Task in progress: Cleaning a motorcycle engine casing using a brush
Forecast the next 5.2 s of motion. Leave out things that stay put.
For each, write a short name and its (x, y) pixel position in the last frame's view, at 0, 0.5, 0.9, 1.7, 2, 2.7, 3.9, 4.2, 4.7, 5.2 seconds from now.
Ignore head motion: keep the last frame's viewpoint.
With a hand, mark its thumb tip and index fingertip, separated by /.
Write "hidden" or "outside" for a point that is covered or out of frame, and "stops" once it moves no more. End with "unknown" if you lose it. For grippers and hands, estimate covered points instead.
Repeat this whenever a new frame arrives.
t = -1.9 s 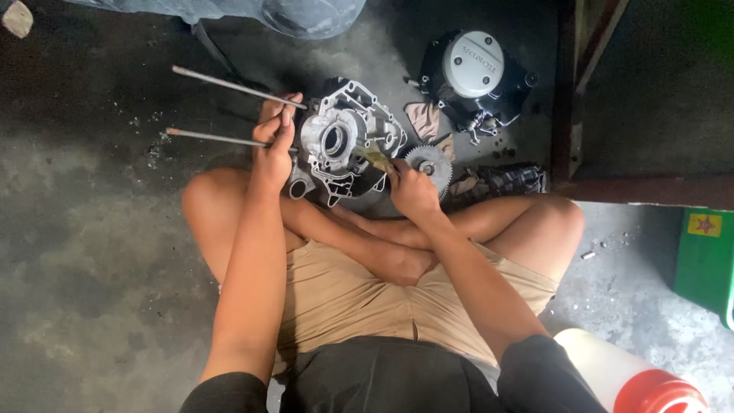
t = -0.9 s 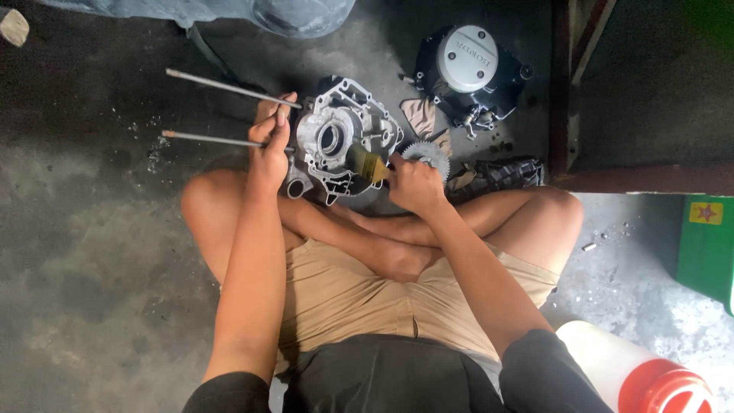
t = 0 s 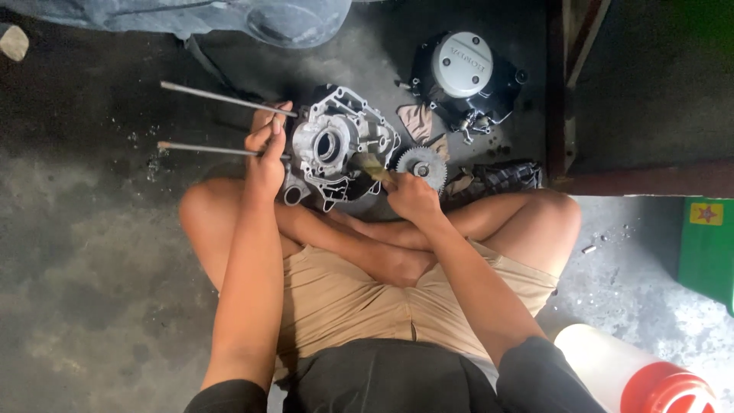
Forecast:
left hand: (282, 123)/(292, 108) (281, 126)/(294, 114) (278, 126)/(289, 109) (279, 123)/(290, 107) (278, 124)/(289, 108) (283, 122)/(297, 119) (281, 123)/(294, 130) (279, 125)/(294, 117) (280, 123)/(294, 117) (280, 123)/(294, 126)
right hand: (383, 184)/(393, 178) (390, 176)/(386, 158) (382, 178)/(395, 179) (387, 172)/(388, 164) (383, 181)/(386, 181) (386, 180)/(390, 157) (390, 178)/(387, 164) (387, 181)/(387, 172) (396, 178)/(396, 164) (392, 170)/(398, 164)

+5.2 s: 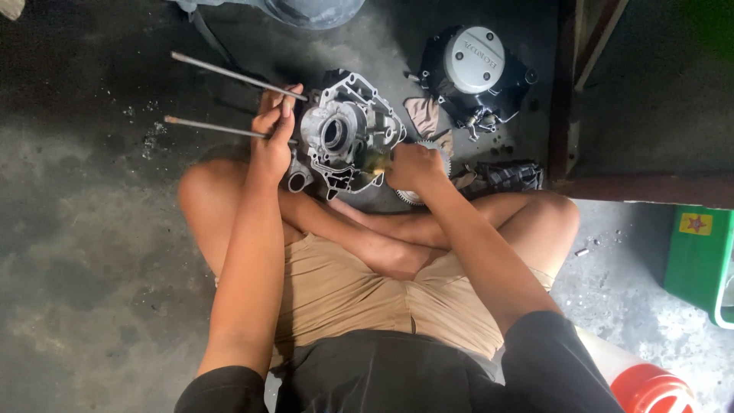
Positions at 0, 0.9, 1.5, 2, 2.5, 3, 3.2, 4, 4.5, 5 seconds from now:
yellow-handled paintbrush: (377, 165) (370, 162) (371, 144) (374, 157) (367, 177) (392, 168) (377, 186) (365, 183) (387, 175) (377, 182)
left hand: (287, 106)/(301, 109) (288, 104)/(302, 108) (292, 109)/(304, 99) (293, 110)/(301, 110) (291, 106)/(305, 96) stops
right hand: (396, 162)/(402, 156) (391, 163)/(396, 161) (395, 158)/(395, 157) (394, 164)/(398, 153) (385, 179)/(388, 181) (404, 181)/(407, 180) (386, 198)/(393, 193) (380, 199)/(380, 192) (408, 191)/(401, 191) (395, 201)/(396, 187)

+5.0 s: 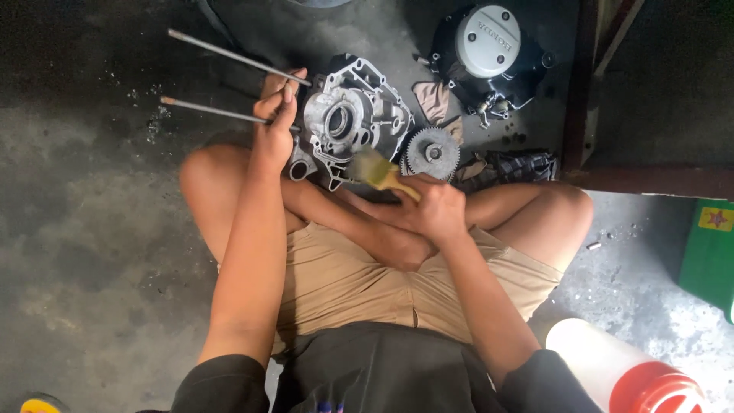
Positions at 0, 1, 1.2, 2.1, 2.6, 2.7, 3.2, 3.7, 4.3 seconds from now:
yellow-handled paintbrush: (382, 174) (349, 173) (360, 180) (373, 173) (394, 171) (394, 162) (371, 150) (358, 151) (350, 133)
left hand: (294, 94)/(309, 83) (294, 93)/(308, 83) (295, 95)/(308, 86) (292, 91)/(307, 80) (293, 97)/(299, 101) (290, 93)/(306, 86) (293, 94)/(306, 80) (292, 95)/(307, 83) (290, 98)/(305, 88)
right hand: (400, 193)/(401, 180) (381, 190)/(373, 183) (393, 198)/(387, 192) (401, 191)/(400, 184) (422, 190)/(415, 178) (414, 182)/(412, 168) (404, 165)/(395, 161) (386, 169)/(383, 158) (376, 154)/(377, 142)

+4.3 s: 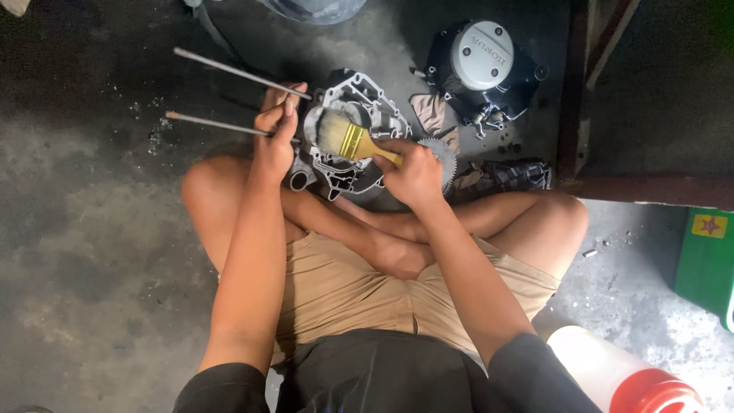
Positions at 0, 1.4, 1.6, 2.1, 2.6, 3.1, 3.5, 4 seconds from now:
yellow-handled paintbrush: (353, 141) (368, 135) (344, 134) (369, 144) (357, 149) (340, 130) (372, 136) (351, 142)
left hand: (295, 107)/(310, 97) (290, 104)/(312, 86) stops
right hand: (379, 161)/(380, 149) (392, 157)/(394, 144) (370, 153)/(366, 139) (395, 163)/(394, 151) (382, 164)/(380, 154) (365, 149)/(365, 137) (393, 156)/(394, 143) (372, 163)/(372, 155)

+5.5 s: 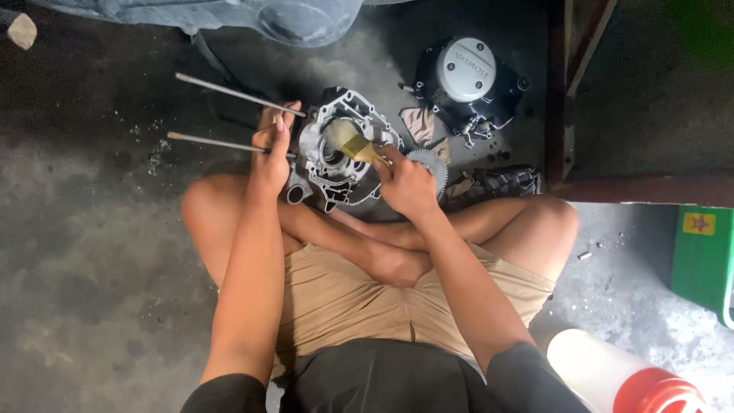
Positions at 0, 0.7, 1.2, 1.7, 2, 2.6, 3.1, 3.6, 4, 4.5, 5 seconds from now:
yellow-handled paintbrush: (358, 146) (351, 146) (368, 166) (348, 155) (347, 147) (351, 146) (366, 156) (365, 144) (340, 146) (366, 157) (368, 149)
right hand: (380, 165)/(379, 157) (373, 162)/(369, 153) (388, 178)/(383, 176) (368, 175)/(363, 162) (364, 169)/(359, 152) (364, 168)/(361, 149) (377, 173)/(377, 171) (382, 158)/(382, 158) (359, 171)/(355, 154) (380, 176)/(375, 169) (384, 168)/(383, 160)

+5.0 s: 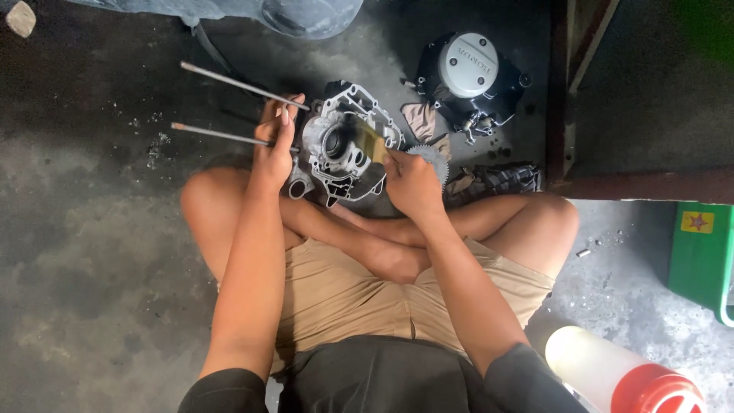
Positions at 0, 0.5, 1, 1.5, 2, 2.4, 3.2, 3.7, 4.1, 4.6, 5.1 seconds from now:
yellow-handled paintbrush: (372, 143) (356, 132) (350, 137) (355, 131) (360, 128) (352, 135) (350, 136) (347, 148) (347, 142) (355, 127) (347, 138)
right hand: (388, 163)/(386, 155) (374, 164)/(370, 151) (362, 165)/(363, 154) (371, 155)/(377, 132) (371, 148)/(380, 136) (371, 155)/(373, 137) (370, 156)/(372, 141) (371, 162)/(369, 151) (372, 153)/(369, 149) (377, 142)/(374, 134) (370, 157)/(370, 145)

